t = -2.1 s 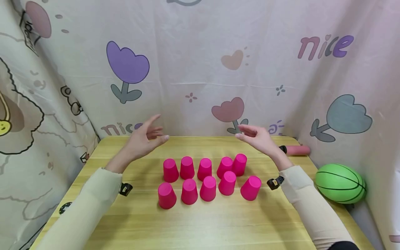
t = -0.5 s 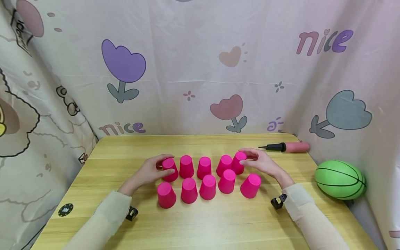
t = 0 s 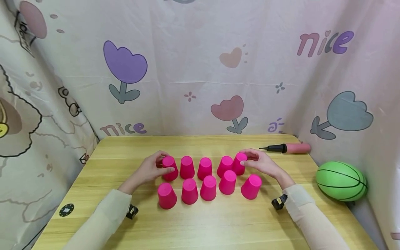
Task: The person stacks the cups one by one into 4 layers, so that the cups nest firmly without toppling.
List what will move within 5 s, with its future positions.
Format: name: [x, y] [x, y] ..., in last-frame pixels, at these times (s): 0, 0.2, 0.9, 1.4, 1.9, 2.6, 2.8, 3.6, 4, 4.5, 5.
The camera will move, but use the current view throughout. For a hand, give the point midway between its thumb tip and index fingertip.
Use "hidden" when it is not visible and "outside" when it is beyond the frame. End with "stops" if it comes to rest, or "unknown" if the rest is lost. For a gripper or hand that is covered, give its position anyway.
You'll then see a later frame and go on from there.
pink plastic cup: [170, 168] [169, 161] [177, 135] [182, 134] [184, 137] stops
pink plastic cup: [239, 163] [240, 164] [240, 163] [240, 164] [240, 163] [240, 163] [240, 164] [233, 146] [217, 134] [204, 131] [201, 133]
left hand: [167, 165] [166, 158] [174, 131] [179, 128] [181, 132] [182, 131] [180, 129] [171, 141] [163, 158] [158, 182] [159, 188]
right hand: [237, 159] [237, 159] [237, 159] [237, 160] [238, 160] [238, 161] [238, 161] [231, 143] [215, 130] [201, 126] [196, 128]

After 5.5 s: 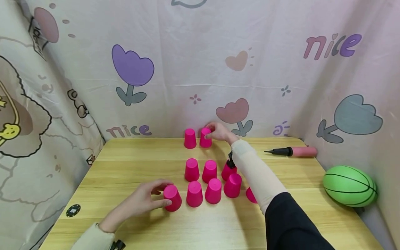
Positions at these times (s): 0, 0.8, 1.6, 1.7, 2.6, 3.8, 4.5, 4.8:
pink plastic cup: [173, 198] [172, 198] [167, 177] [167, 169] [170, 143] [176, 140] stops
pink plastic cup: [251, 196] [251, 196] [251, 196] [251, 196] [251, 196] [257, 190] stops
left hand: [168, 195] [168, 197] [164, 173] [164, 166] [165, 137] [171, 134] [171, 133] [168, 132]
right hand: [201, 134] [201, 135] [217, 128] [222, 128] [251, 160] [257, 188] stops

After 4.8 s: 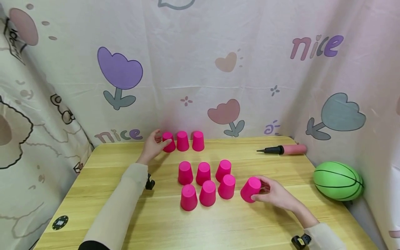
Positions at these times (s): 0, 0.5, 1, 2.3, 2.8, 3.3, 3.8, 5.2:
pink plastic cup: [251, 190] [247, 174] [241, 157] [215, 144] [211, 142] stops
pink plastic cup: [185, 173] [185, 173] [185, 173] [185, 172] [185, 173] [186, 172] [186, 173] [168, 135]
left hand: [160, 135] [150, 136] [159, 145] [181, 171] [183, 171] [183, 172] [184, 173] [166, 134]
right hand: [248, 190] [245, 174] [239, 157] [210, 143] [208, 141] [208, 142] [209, 142] [233, 167]

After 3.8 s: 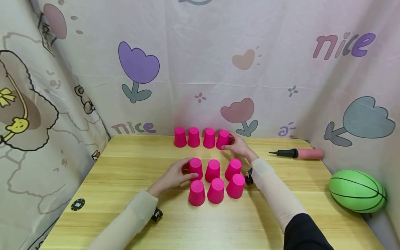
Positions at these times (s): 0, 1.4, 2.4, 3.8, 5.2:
pink plastic cup: [196, 169] [181, 130] [184, 123] stops
pink plastic cup: [236, 186] [236, 186] [236, 186] [236, 186] [226, 131]
left hand: [194, 168] [179, 130] [181, 121] [182, 120] [183, 157]
right hand: [220, 140] [244, 167] [240, 187] [231, 189] [222, 133]

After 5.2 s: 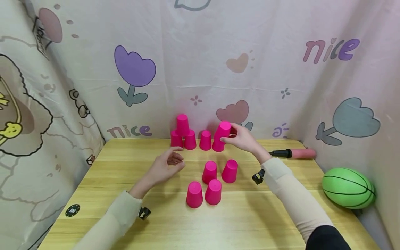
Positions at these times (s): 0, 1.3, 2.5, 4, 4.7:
pink plastic cup: [223, 132] [216, 127] stops
pink plastic cup: [194, 194] [195, 195] [195, 193] [200, 125] [200, 125]
left hand: [180, 159] [194, 191] [194, 191] [199, 121] [198, 119]
right hand: [219, 135] [212, 129] [218, 125] [229, 163] [229, 167]

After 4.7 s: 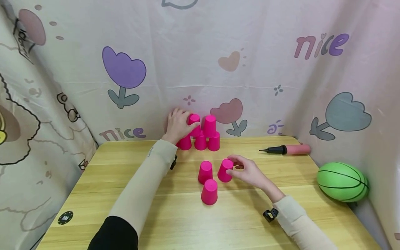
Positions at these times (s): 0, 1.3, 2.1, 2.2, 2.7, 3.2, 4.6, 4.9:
pink plastic cup: [226, 170] [224, 172] [224, 162] [224, 158] [221, 140] [213, 120] [201, 108] [201, 107]
left hand: [191, 119] [189, 115] [184, 145] [186, 151] [194, 175] [201, 189] [210, 194] [210, 193]
right hand: [224, 166] [221, 173] [221, 163] [221, 160] [216, 141] [207, 123] [196, 110] [196, 109]

